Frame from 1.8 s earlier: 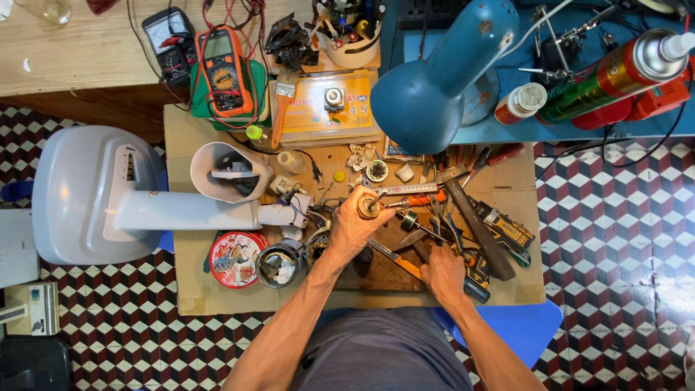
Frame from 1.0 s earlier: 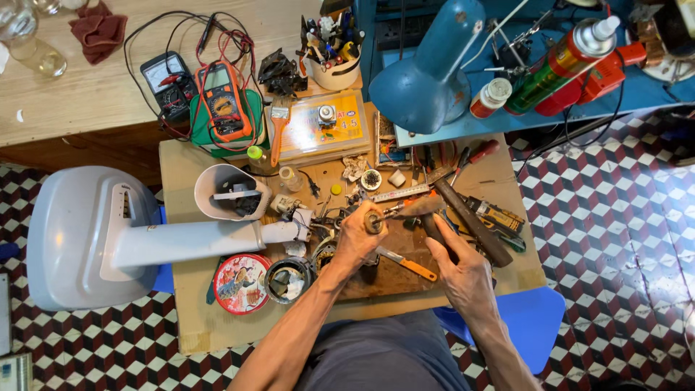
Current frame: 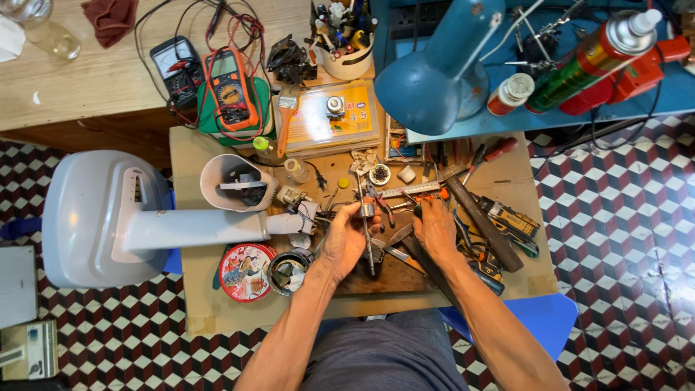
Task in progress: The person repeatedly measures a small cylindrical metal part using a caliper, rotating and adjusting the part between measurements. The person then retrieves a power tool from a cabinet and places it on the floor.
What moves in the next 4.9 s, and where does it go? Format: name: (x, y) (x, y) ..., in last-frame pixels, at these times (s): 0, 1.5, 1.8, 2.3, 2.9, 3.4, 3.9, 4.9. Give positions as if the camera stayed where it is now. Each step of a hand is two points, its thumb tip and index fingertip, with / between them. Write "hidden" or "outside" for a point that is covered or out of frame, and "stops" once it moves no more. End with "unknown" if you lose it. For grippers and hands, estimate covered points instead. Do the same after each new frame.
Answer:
silver motor rotor with shaft: (367, 211) (367, 195) (369, 193) (367, 193) (369, 199) (371, 193) stops
green motor rotor with shaft: (418, 210) (372, 192) (374, 189) (374, 188) (385, 195) (391, 190) stops
left hand: (357, 202)/(372, 200) (366, 194)/(367, 181) (368, 191)/(370, 178) (368, 191)/(368, 178) (372, 199)/(373, 185) (372, 193)/(376, 179) (374, 190)/(381, 182) (372, 191)/(379, 185)
right hand: (415, 218)/(422, 201) (395, 189)/(387, 185) (397, 185)/(389, 182) (394, 186)/(385, 183) (400, 194)/(390, 189) stops

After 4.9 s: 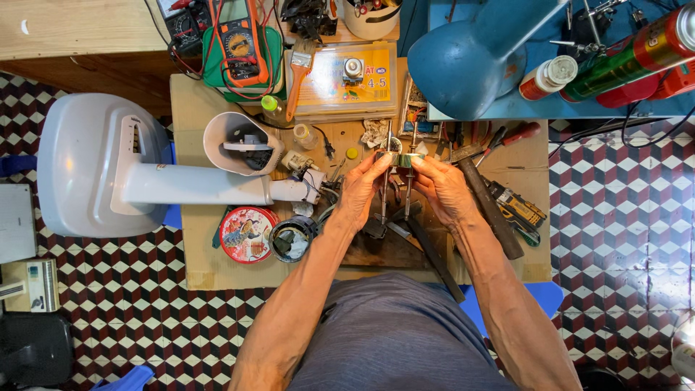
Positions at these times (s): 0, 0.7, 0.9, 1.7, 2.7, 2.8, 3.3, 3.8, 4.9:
silver motor rotor with shaft: (387, 160) (398, 146) (460, 159) (536, 215) outside outside outside outside hidden
green motor rotor with shaft: (407, 161) (434, 159) (434, 159) (434, 159) (434, 159) (434, 159) (434, 159) (434, 159) hidden
left hand: (386, 159)/(392, 153) (385, 140)/(383, 135) (417, 145)/(417, 141) (509, 203)/(491, 182) outside outside outside outside outside/(664, 128)
right hand: (418, 163)/(407, 157) (426, 185)/(415, 179) (479, 202)/(465, 198) (546, 381)/(543, 354) outside outside outside outside (649, 130)/(662, 101)

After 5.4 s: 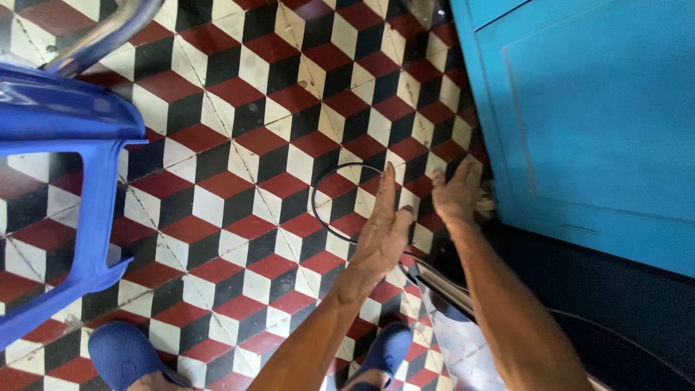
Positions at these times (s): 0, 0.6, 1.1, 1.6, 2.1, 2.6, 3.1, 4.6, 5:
black tool tray with tools: hidden hidden hidden hidden (473, 107) (485, 124) (485, 124) (473, 110) (467, 131)
left hand: (404, 211)/(384, 164) (395, 215)/(379, 173) (398, 224)/(378, 180) (397, 238)/(382, 199) (392, 245)/(377, 212) (380, 237)/(366, 203) (389, 246)/(381, 213) (398, 248)/(389, 208) (367, 263)/(352, 207)
right hand: (435, 172)/(470, 157) (459, 159)/(502, 142) (464, 147)/(513, 138) (451, 131)/(499, 119) (440, 138)/(494, 122) (471, 169)/(511, 165) (458, 169)/(487, 164) (498, 128)/(484, 117) (468, 122)/(459, 112)

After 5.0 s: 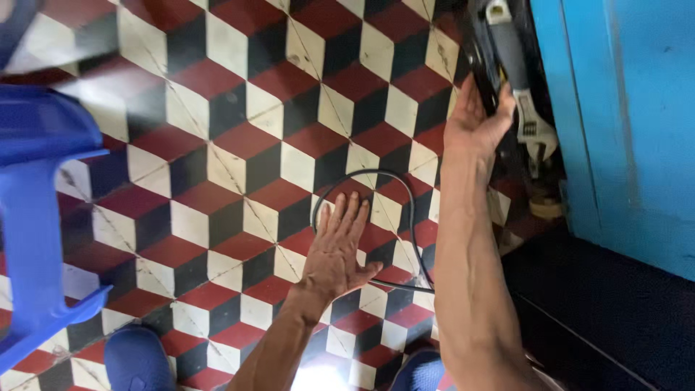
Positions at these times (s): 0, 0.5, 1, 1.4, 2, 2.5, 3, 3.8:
black tool tray with tools: (515, 92) (497, 142) (506, 166) stops
translucent plastic bag of parts: hidden (538, 79) (538, 79) (529, 60) hidden hidden hidden hidden
left hand: (379, 264)/(361, 196) (356, 240)/(350, 192) (360, 199)/(342, 157) (364, 209)/(338, 162) (344, 271)/(408, 229) unknown
right hand: (513, 86)/(500, 75) (438, 145)/(428, 138) (407, 196)/(396, 203) (515, 79)/(536, 74) (412, 362)/(433, 344) unknown

